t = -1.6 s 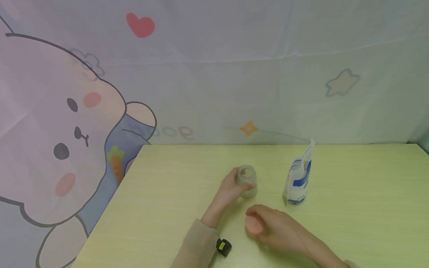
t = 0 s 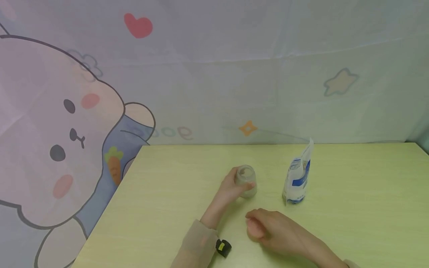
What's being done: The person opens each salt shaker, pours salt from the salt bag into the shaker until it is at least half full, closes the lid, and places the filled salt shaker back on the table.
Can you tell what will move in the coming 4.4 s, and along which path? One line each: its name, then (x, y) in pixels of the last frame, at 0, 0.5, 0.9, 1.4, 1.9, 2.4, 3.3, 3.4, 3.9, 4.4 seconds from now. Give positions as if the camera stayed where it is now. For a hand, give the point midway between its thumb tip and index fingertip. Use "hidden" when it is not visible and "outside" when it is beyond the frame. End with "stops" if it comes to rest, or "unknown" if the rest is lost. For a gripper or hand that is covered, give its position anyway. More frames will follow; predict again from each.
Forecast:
left hand: (246, 172) (245, 173) (244, 171) (244, 169) (244, 166) (247, 164) (253, 165) (255, 166) (264, 171) (274, 175)
right hand: (247, 218) (250, 219) (252, 208) (255, 202) (259, 197) (266, 190) (278, 180) (279, 179) (284, 175) (287, 173)

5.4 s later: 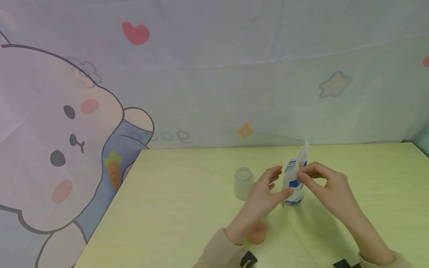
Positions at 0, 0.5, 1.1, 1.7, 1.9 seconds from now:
right hand: (290, 172) (294, 171) (296, 172) (301, 169) (301, 167)

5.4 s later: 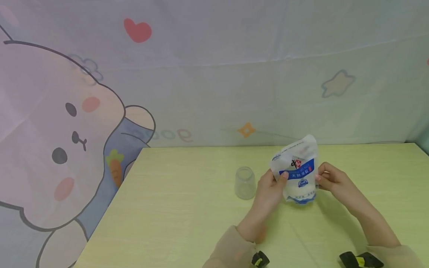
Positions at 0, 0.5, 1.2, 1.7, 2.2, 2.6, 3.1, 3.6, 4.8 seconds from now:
left hand: (281, 167) (276, 164) (275, 162) (272, 161) stops
right hand: (309, 174) (304, 169) (300, 177) (302, 177) (304, 176) (307, 178) (307, 174) (310, 171) (306, 171)

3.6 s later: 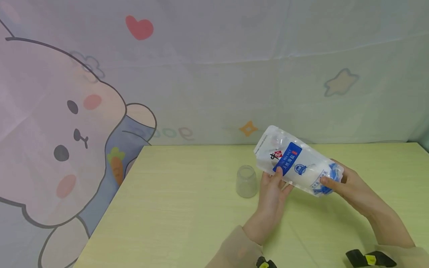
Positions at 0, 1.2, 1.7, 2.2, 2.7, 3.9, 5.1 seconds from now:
white and blue salt bag: (296, 162) (292, 163) (292, 164) (292, 163) (290, 162) (289, 161) (286, 159)
right hand: (311, 170) (307, 170) (306, 171) (306, 171) (304, 172) (305, 169) (302, 165)

